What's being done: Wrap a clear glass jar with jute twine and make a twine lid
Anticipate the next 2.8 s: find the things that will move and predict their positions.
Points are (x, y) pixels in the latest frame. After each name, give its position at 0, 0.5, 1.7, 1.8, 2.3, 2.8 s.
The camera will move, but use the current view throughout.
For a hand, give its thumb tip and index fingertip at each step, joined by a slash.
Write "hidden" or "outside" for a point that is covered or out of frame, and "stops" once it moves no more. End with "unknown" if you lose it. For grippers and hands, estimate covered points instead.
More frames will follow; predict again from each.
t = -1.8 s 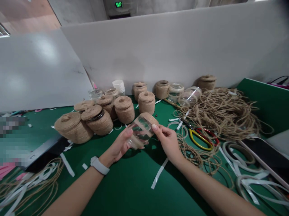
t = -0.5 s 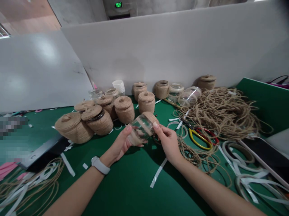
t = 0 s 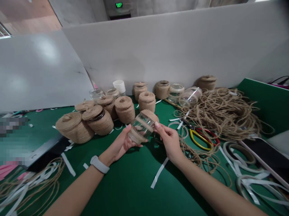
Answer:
left hand: (132, 124)/(143, 126) (130, 125)/(144, 130) (134, 125)/(144, 125) (134, 125)/(144, 126) (137, 133)/(144, 130) (132, 127)/(141, 128)

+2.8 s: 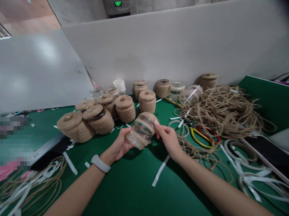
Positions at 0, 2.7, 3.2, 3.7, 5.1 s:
clear glass jar partly wrapped in twine: (142, 131) (143, 136) (140, 136) (139, 138) (142, 141)
loose length of jute twine: (197, 154) (190, 149) (190, 149) (184, 150) (194, 151)
left hand: (132, 126)/(142, 127) (138, 129)/(136, 115) (138, 128)/(137, 119) (136, 132)/(137, 119) (145, 121)/(149, 120)

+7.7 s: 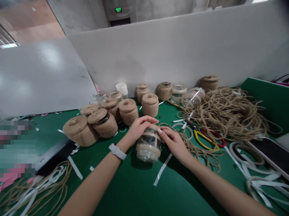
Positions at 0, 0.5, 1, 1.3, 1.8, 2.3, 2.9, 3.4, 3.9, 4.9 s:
clear glass jar partly wrapped in twine: (149, 144) (148, 144) (153, 145) (155, 146) (153, 146) (150, 146) (145, 144) (144, 144) (156, 148) (149, 149)
loose length of jute twine: (198, 151) (197, 150) (195, 150) (196, 150) (197, 149) (197, 150) (195, 149) (192, 149) (192, 151) (188, 152)
left hand: (154, 124)/(159, 124) (156, 124)/(156, 126) (155, 122)/(155, 124) (157, 122)/(162, 122) (158, 123)/(159, 127) (158, 127)/(156, 126) (149, 124)/(154, 124) (150, 124)/(151, 125) (153, 127)/(160, 125) (155, 126)/(159, 125)
right hand: (159, 129)/(163, 143) (157, 130)/(161, 141) (159, 128)/(164, 139) (159, 128)/(165, 138) (159, 127)/(165, 137) (158, 128)/(163, 139) (156, 132)/(159, 140) (157, 130)/(159, 137) (160, 129)/(164, 136) (158, 132)/(164, 141)

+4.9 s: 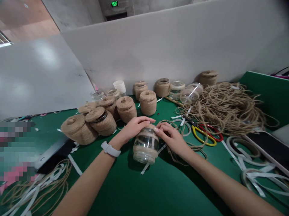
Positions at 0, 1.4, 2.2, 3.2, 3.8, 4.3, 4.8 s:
clear glass jar partly wrapped in twine: (146, 145) (138, 143) (139, 143) (145, 146) (137, 140) stops
loose length of jute twine: (185, 148) (180, 147) (179, 149) (179, 145) (179, 145) (178, 145) (176, 146)
left hand: (153, 122)/(157, 122) (150, 121)/(151, 127) (144, 116)/(146, 125) (158, 126)/(158, 123) (145, 122)/(147, 122) (143, 120)/(148, 122) (151, 124)/(152, 124)
right hand: (155, 129)/(161, 138) (153, 135)/(157, 144) (153, 133)/(152, 141) (153, 131)/(148, 135) (152, 131)/(154, 140) (152, 132)/(152, 140) (154, 132)/(154, 141)

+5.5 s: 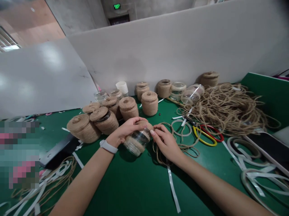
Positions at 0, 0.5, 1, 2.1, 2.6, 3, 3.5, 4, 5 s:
clear glass jar partly wrapped in twine: (138, 139) (144, 143) (148, 144) (137, 136) (138, 137) (138, 137) (137, 138) (136, 136) (134, 135)
loose length of jute twine: (175, 145) (180, 147) (178, 149) (175, 147) (167, 139) (229, 108) (198, 131) (194, 138) (187, 138)
left hand: (149, 124)/(148, 123) (149, 124)/(150, 125) (168, 145)/(161, 121) (142, 126)/(146, 117) (153, 131)/(155, 130) (150, 127)/(152, 131) (148, 128)/(151, 130) (147, 134)/(146, 116) (146, 131)/(145, 114)
right hand: (152, 132)/(152, 141) (156, 130)/(157, 141) (156, 133)/(152, 137) (152, 133)/(152, 141) (162, 128)/(165, 130) (257, 82)/(254, 84) (149, 122)/(148, 115) (149, 127)/(149, 130) (148, 134)/(142, 131)

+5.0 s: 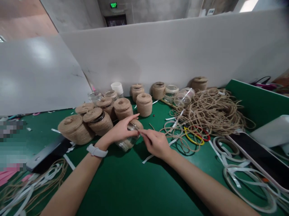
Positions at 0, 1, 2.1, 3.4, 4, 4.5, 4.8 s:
clear glass jar partly wrapped in twine: (129, 136) (136, 139) (135, 140) (132, 139) (135, 140) stops
left hand: (140, 132)/(140, 115) (137, 122)/(142, 122) (137, 120)/(141, 121) (139, 122)/(141, 122) (136, 121)/(141, 123) (137, 122)/(143, 122) (140, 122)/(146, 118)
right hand: (143, 135)/(137, 132) (149, 129)/(139, 123) (148, 131)/(138, 125) (147, 133)/(136, 126) (147, 135)/(137, 126) (147, 135)/(135, 126) (146, 137)/(137, 129)

